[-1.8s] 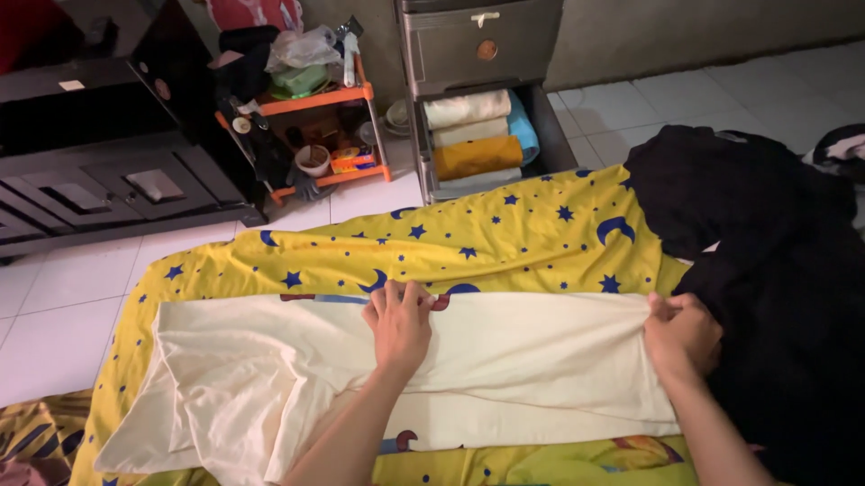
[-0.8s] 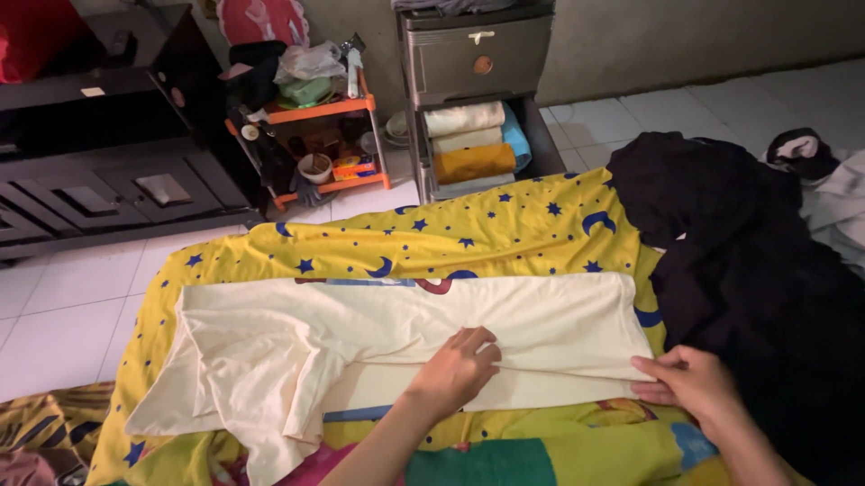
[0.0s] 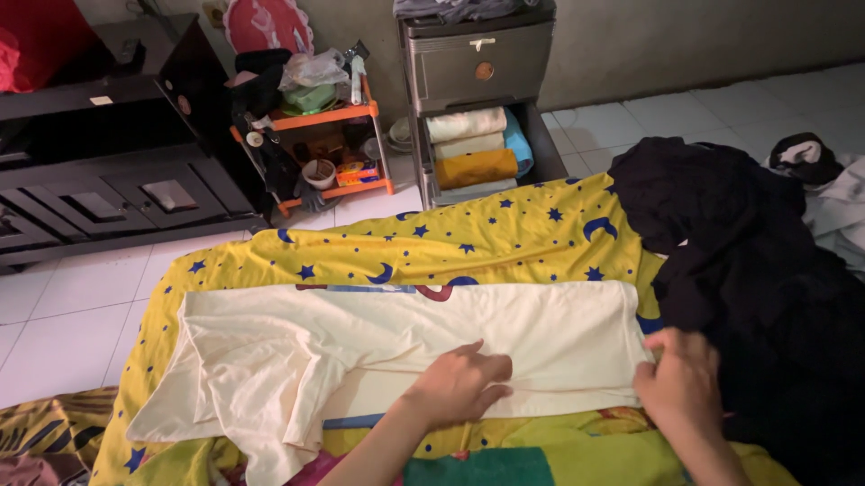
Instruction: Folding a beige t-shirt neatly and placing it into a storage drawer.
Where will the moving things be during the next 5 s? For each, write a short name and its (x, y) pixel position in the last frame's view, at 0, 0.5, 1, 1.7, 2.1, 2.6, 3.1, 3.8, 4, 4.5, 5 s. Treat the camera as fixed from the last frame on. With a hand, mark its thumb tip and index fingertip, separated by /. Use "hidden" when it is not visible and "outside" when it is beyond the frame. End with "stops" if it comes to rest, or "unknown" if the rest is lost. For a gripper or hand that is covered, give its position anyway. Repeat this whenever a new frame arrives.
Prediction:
beige t-shirt with printed graphic: (400, 351) (408, 351) (412, 346) (412, 348) (417, 345) (419, 353) (414, 354) (414, 354) (414, 354) (402, 360) (367, 371)
left hand: (505, 379)/(501, 375) (536, 361)/(530, 309) (538, 359)/(533, 308) (554, 290)/(538, 279) (595, 283)/(583, 287) (591, 293)/(604, 276) (524, 364)/(521, 331) (382, 386)/(401, 342) (329, 410)/(347, 365) (224, 360)/(215, 373) (167, 365)/(155, 390)
right hand: (649, 365)/(645, 347) (589, 312)/(602, 275) (616, 285)/(621, 288) (619, 278)/(625, 289) (634, 273)/(630, 294) (641, 384)/(655, 369) (574, 346)/(603, 307) (583, 360)/(606, 332) (457, 359)/(463, 323) (361, 357)/(364, 339) (386, 332)/(384, 298)

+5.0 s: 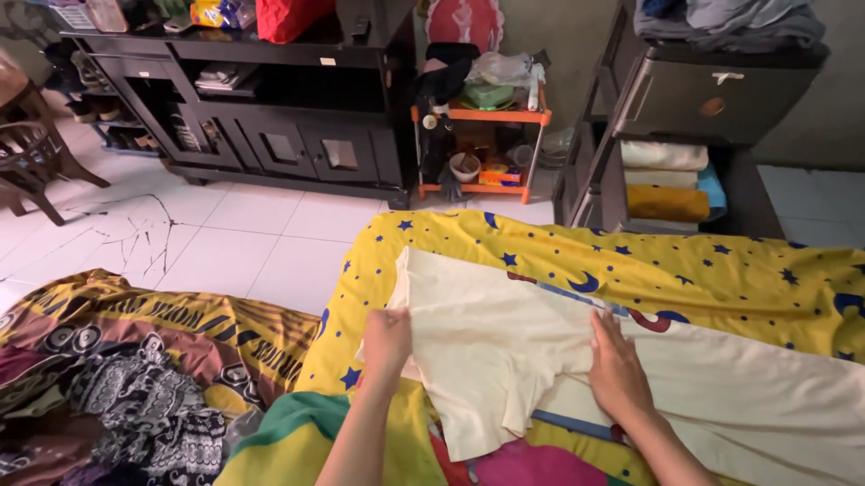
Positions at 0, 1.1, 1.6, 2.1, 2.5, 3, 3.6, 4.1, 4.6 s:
left hand: (406, 306)/(396, 324) (428, 385)/(431, 381) (417, 293)/(424, 295) (425, 309)/(413, 305) (437, 321)/(436, 273) (436, 296)/(428, 285) (435, 296)/(424, 296) (423, 304)/(440, 279) (421, 321)/(426, 274)
right hand: (594, 342)/(594, 307) (548, 386)/(509, 368) (564, 317)/(557, 325) (553, 344)/(557, 332) (553, 348)/(545, 306) (539, 327)/(533, 294) (543, 329)/(534, 295) (544, 334)/(539, 298) (546, 332)/(540, 301)

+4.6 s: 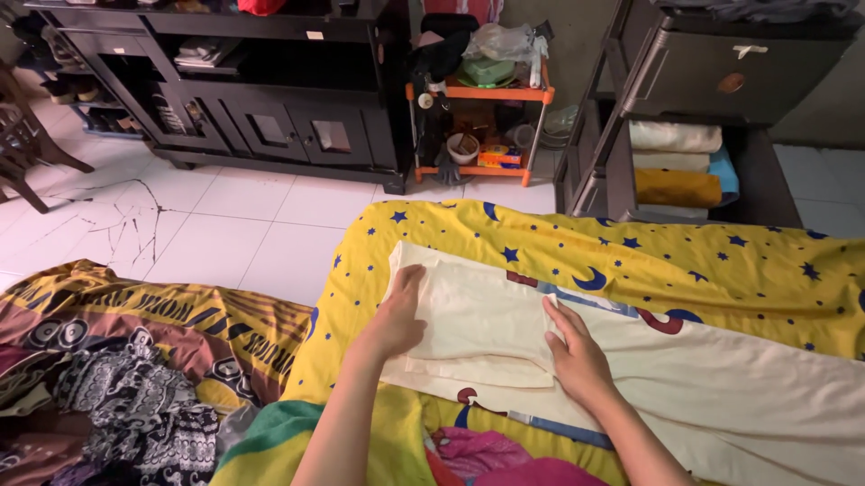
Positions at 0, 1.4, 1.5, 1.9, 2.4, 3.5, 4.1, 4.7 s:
left hand: (415, 324)/(421, 272) (410, 324)/(413, 326) (407, 339)/(409, 337) (419, 324)/(413, 333) (410, 330)/(406, 334) (393, 345)/(405, 340) (468, 356)/(499, 312) (425, 300)/(432, 254)
right hand: (550, 333)/(544, 299) (514, 378)/(513, 339) (514, 377)/(513, 339) (514, 376)/(513, 339) (514, 376)/(513, 339) (516, 375)/(515, 337) (518, 375)/(513, 341) (516, 331)/(526, 354)

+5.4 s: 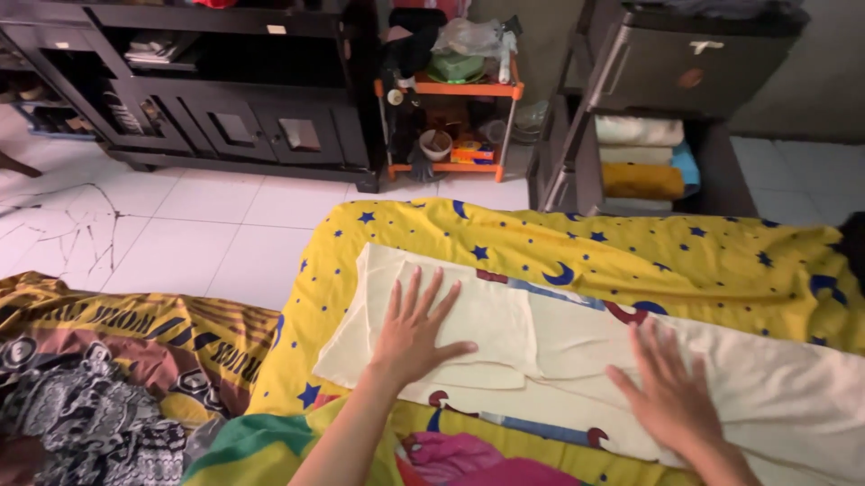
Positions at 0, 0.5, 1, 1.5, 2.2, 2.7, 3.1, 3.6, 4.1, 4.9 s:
beige t-shirt with printed graphic: (574, 370) (576, 361) (503, 343) (455, 337) (463, 340) stops
left hand: (476, 351)/(459, 282) (477, 348)/(472, 303) (461, 317)/(486, 309) (397, 275)/(391, 274) (378, 281)/(370, 285) (390, 288)/(364, 267) (445, 309)/(429, 269) (442, 301)/(424, 266) (424, 287)/(397, 255) (478, 366)/(451, 309)
right hand: (610, 365)/(634, 322) (815, 413)/outside (562, 324)/(574, 298) (526, 383)/(530, 356) (589, 420)/(552, 380) (594, 307)/(597, 290) (583, 282)/(588, 303) (570, 282)/(580, 268) (552, 322)/(599, 297) (578, 353)/(574, 375)

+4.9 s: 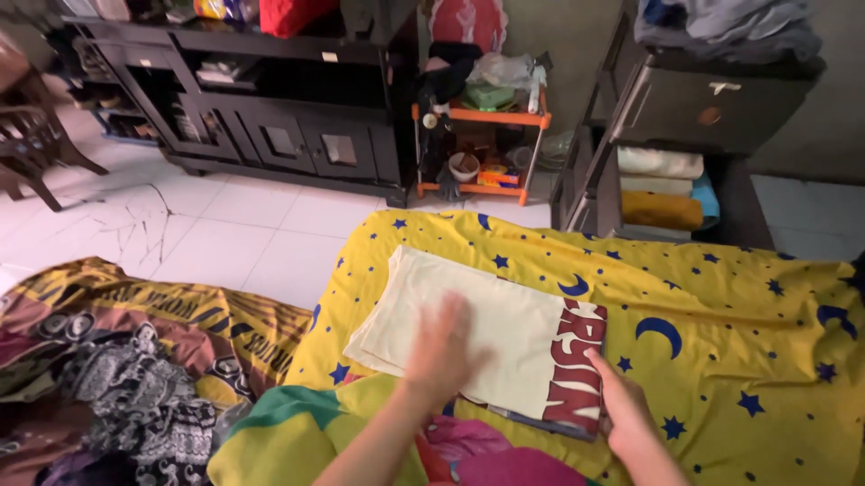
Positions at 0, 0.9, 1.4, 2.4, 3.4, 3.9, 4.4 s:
beige t-shirt with printed graphic: (480, 337) (791, 380) (710, 388) (690, 387) (676, 356) (682, 352) (684, 333)
left hand: (494, 357)/(472, 306) (762, 168)/(726, 203) (637, 371)/(633, 399) (650, 450)/(680, 417) (629, 343)/(593, 362) (650, 409)/(645, 355) (648, 344)/(617, 332)
right hand: (586, 355)/(581, 375) outside (792, 448)/(784, 450) (742, 443)/(748, 424) (727, 372)/(733, 402) (743, 370)/(748, 407) (719, 380)/(733, 370)

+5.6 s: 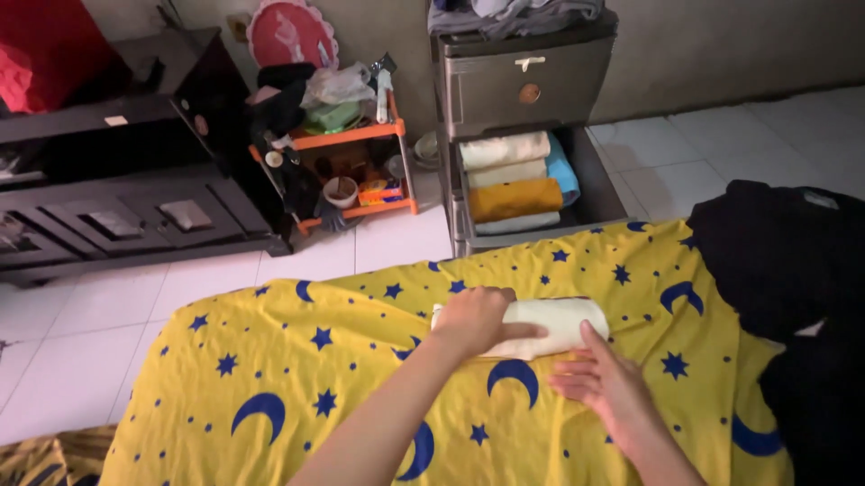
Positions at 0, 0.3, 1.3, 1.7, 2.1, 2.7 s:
beige t-shirt with printed graphic: (522, 328) (535, 291) (527, 185) (532, 181) (535, 171) (513, 168)
left hand: (547, 333)/(505, 318) (553, 267)/(510, 291) (509, 154)/(489, 166) (507, 153)/(480, 161) (511, 170)/(478, 179) (481, 175)/(481, 194)
right hand: (581, 331)/(566, 350) (539, 279)/(538, 281) (537, 184)/(524, 199) (532, 182)/(533, 178) (558, 168)/(562, 163) (527, 152)/(552, 159)

